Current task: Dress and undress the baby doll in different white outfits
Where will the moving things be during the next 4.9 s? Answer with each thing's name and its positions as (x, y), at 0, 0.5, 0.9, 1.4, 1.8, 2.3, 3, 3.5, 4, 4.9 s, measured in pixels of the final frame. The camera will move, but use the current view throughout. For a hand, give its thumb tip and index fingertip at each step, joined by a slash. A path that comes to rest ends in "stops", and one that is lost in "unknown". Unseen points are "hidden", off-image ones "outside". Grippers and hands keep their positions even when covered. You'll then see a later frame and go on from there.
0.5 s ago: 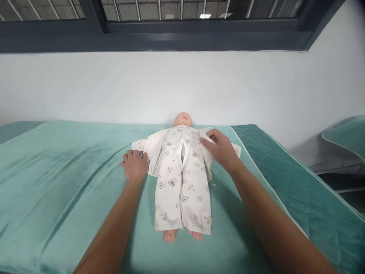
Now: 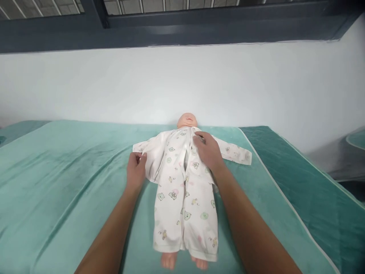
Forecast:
white printed button-up baby shirt: (184, 151) (185, 151) (188, 153) (188, 155) (188, 155) (187, 156) stops
left hand: (146, 154)/(144, 158) (187, 147)/(184, 158) (186, 129)/(191, 132) (184, 126)/(187, 125) (185, 126)/(188, 127) (186, 127)/(186, 128) (185, 128)/(180, 124) (183, 128)/(188, 128) (181, 131)/(187, 128) (181, 142)/(189, 137)
right hand: (198, 135)/(196, 132) (195, 137)/(192, 131) (196, 134)/(192, 130) (191, 132)/(189, 128) (192, 127)/(187, 127) (189, 128)/(187, 129) (190, 129)/(187, 129) (195, 129)/(188, 131) (196, 134)/(185, 131) (192, 139)/(193, 139)

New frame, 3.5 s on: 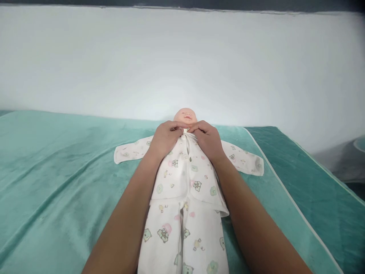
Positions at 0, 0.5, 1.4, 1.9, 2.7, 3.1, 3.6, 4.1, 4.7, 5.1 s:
left hand: (181, 130)/(188, 129) (178, 133)/(186, 129) (178, 150)/(188, 143) (177, 150)/(187, 144) (181, 146)/(188, 141) (185, 143)/(186, 143) (182, 143)/(185, 148) (184, 142)/(185, 149) (185, 141)/(185, 152) (184, 146)/(185, 155)
right hand: (197, 131)/(188, 134) (198, 138)/(184, 134) (192, 146)/(194, 146) (193, 145)/(195, 149) (191, 141)/(192, 147) (190, 142)/(189, 143) (191, 143)/(188, 143) (191, 146)/(192, 147) (186, 148)/(188, 146) (187, 151)/(188, 146)

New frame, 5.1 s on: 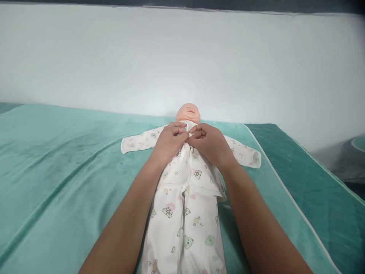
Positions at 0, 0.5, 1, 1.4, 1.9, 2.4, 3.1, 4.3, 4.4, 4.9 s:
white printed button-up baby shirt: (188, 159) (189, 158) (189, 158) (189, 158) (189, 162) (188, 162) (198, 161) (197, 161) stops
left hand: (187, 135)/(188, 144) (185, 133)/(195, 123) (185, 133)/(191, 124) (186, 132)/(193, 124) (182, 141)/(187, 140) (190, 150)/(192, 154) (194, 147)/(189, 153) (195, 153)/(192, 156) (191, 153)/(191, 156) (189, 153)/(190, 156)
right hand: (189, 140)/(190, 136) (197, 131)/(195, 130) unknown

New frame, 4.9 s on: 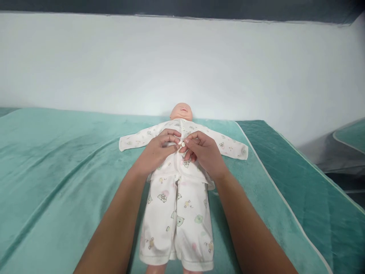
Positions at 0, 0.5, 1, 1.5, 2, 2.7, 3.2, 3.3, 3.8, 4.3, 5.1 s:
white printed baby pants: (177, 218) (177, 218) (177, 218) (177, 218) (177, 218) (177, 218) (177, 218) (177, 218) (177, 218) (181, 228) (177, 253)
left hand: (180, 146)/(181, 149) (177, 143)/(182, 147) (174, 141)/(184, 128) (174, 140)/(185, 130) (166, 136)/(174, 128) (123, 151)/(124, 141) (112, 146)/(115, 139) (114, 149)/(119, 140) (123, 177)/(127, 162) (153, 263)/(152, 240) outside
right hand: (184, 140)/(186, 144) (186, 139)/(187, 142) (192, 136)/(185, 135) (194, 136)/(189, 135) (198, 135)/(192, 135) (240, 154)/(242, 148) (247, 149)/(247, 145) (246, 150)/(246, 145) (221, 204)/(220, 197) outside outside

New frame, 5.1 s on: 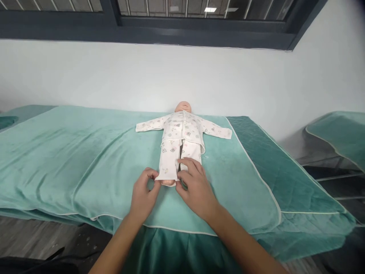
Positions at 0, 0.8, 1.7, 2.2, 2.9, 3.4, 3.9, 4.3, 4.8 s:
white baby outfit with teal print: hidden hidden hidden hidden (177, 162) (217, 146) (237, 161) (253, 172) (253, 172)
left hand: (158, 178)/(157, 179) (181, 180)/(184, 179) unknown
right hand: (180, 180)/(177, 182) (194, 185)/(197, 186) (216, 186)/(215, 186) (214, 187)/(212, 188) (181, 185)/(191, 142) (236, 137)/(240, 119) unknown

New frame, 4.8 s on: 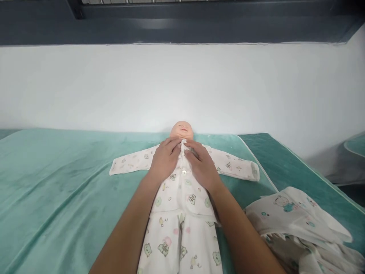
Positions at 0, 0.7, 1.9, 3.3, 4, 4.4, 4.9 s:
left hand: (178, 145)/(187, 141) (179, 150)/(191, 145) (175, 162)/(188, 156) (184, 174)/(185, 176) (182, 177)/(184, 180) (181, 177)/(183, 180) (187, 178)/(191, 176)
right hand: (187, 152)/(183, 145) (190, 151)/(188, 142) (192, 166)/(188, 152) (191, 165)/(188, 176) (190, 166)/(188, 177) (188, 169)/(187, 180) (187, 167)/(190, 167)

